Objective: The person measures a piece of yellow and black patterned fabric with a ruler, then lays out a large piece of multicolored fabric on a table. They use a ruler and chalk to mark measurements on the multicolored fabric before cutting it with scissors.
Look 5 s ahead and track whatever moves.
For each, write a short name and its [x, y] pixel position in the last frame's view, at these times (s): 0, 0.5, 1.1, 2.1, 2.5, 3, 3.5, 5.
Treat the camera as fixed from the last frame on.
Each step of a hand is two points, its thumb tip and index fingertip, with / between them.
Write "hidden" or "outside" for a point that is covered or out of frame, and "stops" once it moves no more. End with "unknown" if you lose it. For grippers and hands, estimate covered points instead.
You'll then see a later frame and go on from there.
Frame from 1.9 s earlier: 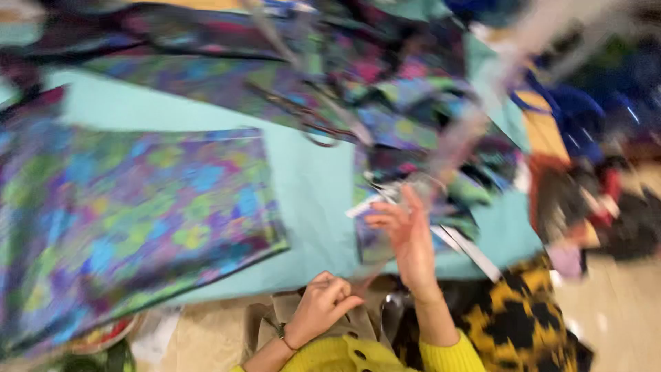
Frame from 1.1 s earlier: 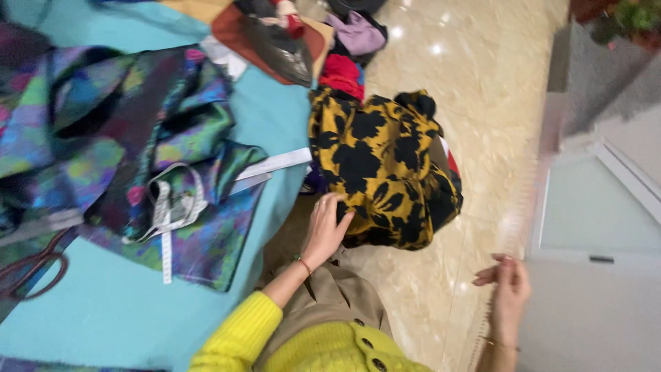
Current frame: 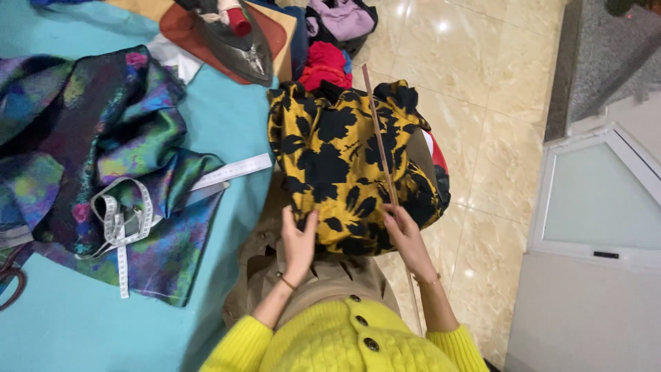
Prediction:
clear plastic ruler with red edge: [393, 198] [414, 181] [486, 151] [336, 128] [455, 107] [571, 126] [578, 133] [454, 113]
yellow and black patterned fabric: [351, 170] [350, 158] [368, 173] [356, 175] [382, 161] [446, 161] [441, 154] [370, 174]
left hand: [317, 212]/[305, 205] [387, 217]/[400, 198] [376, 196]/[365, 181] [360, 243]/[345, 236] [374, 219]/[364, 211] [394, 206]/[398, 204] [341, 173]/[346, 178] [311, 196]/[288, 188]
right hand: [387, 217]/[381, 206] [393, 220]/[405, 201] [449, 199]/[440, 170] [337, 148]/[341, 143] [429, 97]/[436, 90] [553, 92]/[566, 94] [590, 85]/[612, 81] [461, 135]/[446, 140]

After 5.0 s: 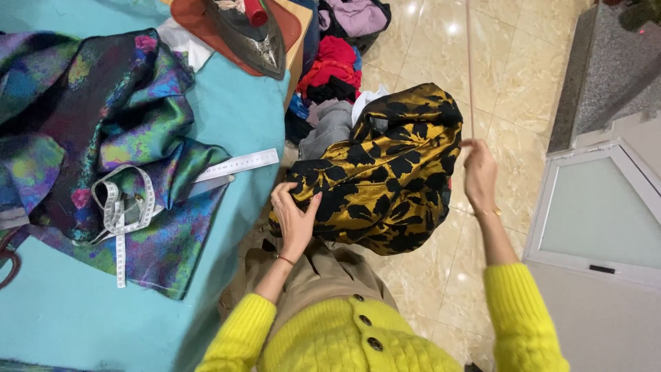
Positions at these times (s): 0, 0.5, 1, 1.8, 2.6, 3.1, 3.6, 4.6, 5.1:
clear plastic ruler with red edge: [472, 119] [494, 205] [491, 193] [508, 175] [497, 174] [490, 176] [468, 199] [439, 271] [439, 269]
left hand: [320, 195]/[297, 185] [319, 191]/[310, 195] stops
right hand: [478, 142]/[461, 146] [459, 198]/[483, 210] [455, 190]/[481, 198] [453, 177]/[480, 180] [447, 177]/[474, 180] [448, 179]/[476, 180] [444, 195]/[461, 203] [440, 263]/[443, 283] [438, 262]/[442, 282]

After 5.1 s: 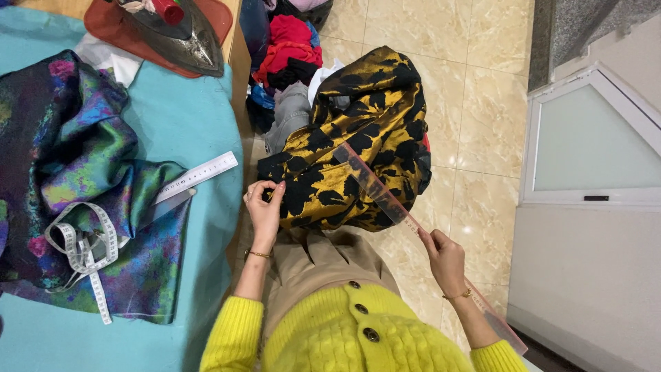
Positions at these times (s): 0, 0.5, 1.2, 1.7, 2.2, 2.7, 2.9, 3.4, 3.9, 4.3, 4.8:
clear plastic ruler with red edge: [423, 240] [423, 239] [424, 242] [426, 239] [330, 238] [183, 363] outside outside outside outside outside
yellow and black patterned fabric: [353, 148] [353, 147] [353, 149] [352, 149] [345, 160] stops
left hand: [284, 184]/[276, 188] [283, 184]/[275, 188] [282, 185]/[275, 190] [282, 184]/[275, 189] [279, 233]/[286, 219] outside/[182, 354] outside outside outside outside outside
right hand: [421, 233]/[429, 251] [419, 234]/[429, 251] [419, 235]/[429, 253] [421, 233]/[430, 251] [340, 235]/[355, 250] [214, 353]/[222, 354] outside [148, 226]/[138, 212] [140, 201]/[123, 201] [126, 195]/[104, 212] [126, 232]/[131, 212]

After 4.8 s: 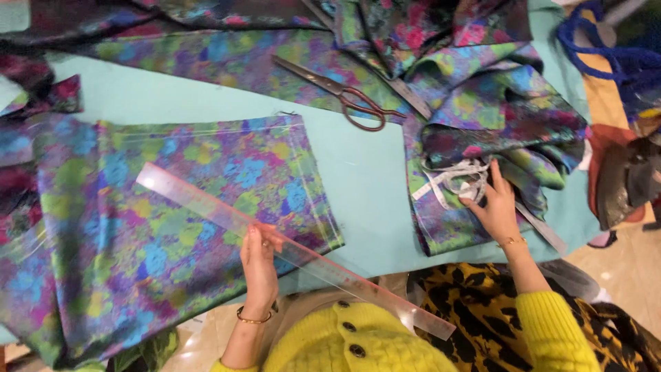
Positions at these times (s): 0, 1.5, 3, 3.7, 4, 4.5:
clear plastic ruler with red edge: [289, 249] [238, 212] [307, 229] [304, 224] stops
white tailor's chalk: hidden [317, 247] [341, 273] [300, 134] [293, 134] [297, 141]
left hand: [254, 230]/[276, 231] [187, 199]/[203, 194] [299, 180]/[290, 151] stops
right hand: [463, 198]/[482, 200] [309, 244]/[311, 252] [337, 270]/[337, 271] [300, 135]/[300, 133] [291, 132]/[294, 134] [297, 139]/[304, 142]

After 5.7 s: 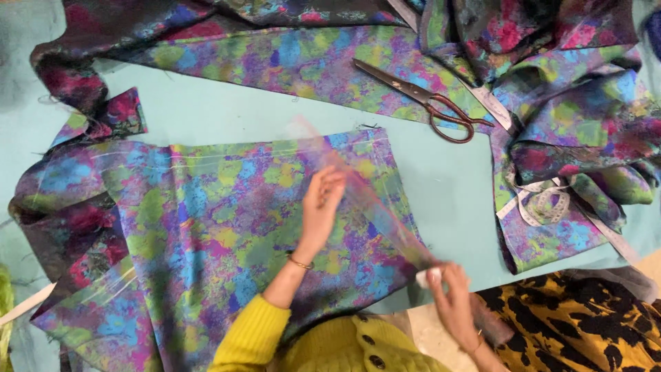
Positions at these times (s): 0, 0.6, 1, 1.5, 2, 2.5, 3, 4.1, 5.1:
clear plastic ruler with red edge: [398, 229] [429, 192] [440, 185] [445, 176] [449, 174] [456, 176] stops
white tailor's chalk: [427, 278] [483, 195] [482, 187] [482, 174] [485, 170] [491, 172] [492, 172] [408, 148] [340, 119]
left hand: [342, 184]/[338, 168] [320, 185]/[303, 163] [332, 178]/[317, 155] [334, 181]/[322, 159] [334, 181]/[327, 160] [343, 184]/[331, 161] [344, 186]/[333, 162] stops
right hand: [429, 279]/[423, 277] [482, 191]/[482, 201] [481, 181]/[481, 194] [480, 167]/[482, 179] [482, 163]/[483, 170] [489, 164]/[488, 172] [490, 164]/[489, 172] [405, 150]/[407, 145] [335, 123]/[349, 118]

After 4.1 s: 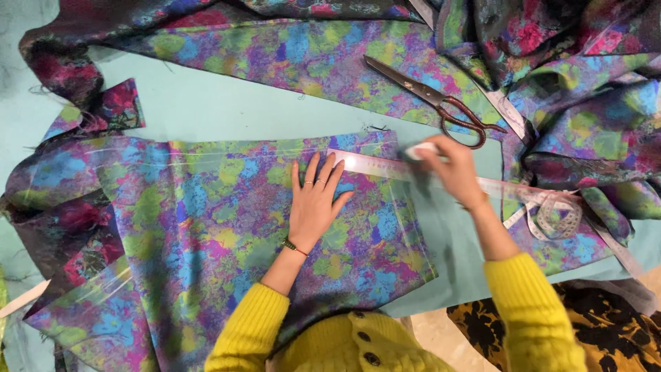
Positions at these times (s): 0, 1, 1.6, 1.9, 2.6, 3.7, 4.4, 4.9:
clear plastic ruler with red edge: [465, 183] [466, 186] [468, 189] [463, 205] [408, 197] [330, 168] [324, 165] [325, 163]
white tailor's chalk: [419, 151] [351, 118] [457, 185] [445, 194] [383, 195] [403, 154] [401, 157] [387, 155]
left hand: [353, 190]/[343, 163] [350, 191]/[341, 163] [349, 187]/[340, 163] [347, 184]/[337, 162] [328, 196]/[332, 178] [267, 171]/[260, 165] [265, 163]/[260, 163] [263, 159]/[257, 161]
right hand: [416, 153]/[419, 147] [346, 122]/[360, 118] [457, 185]/[456, 182] [443, 191]/[438, 193] [380, 193]/[387, 197] [406, 154]/[407, 153] [404, 157]/[407, 158] [390, 156]/[393, 158]

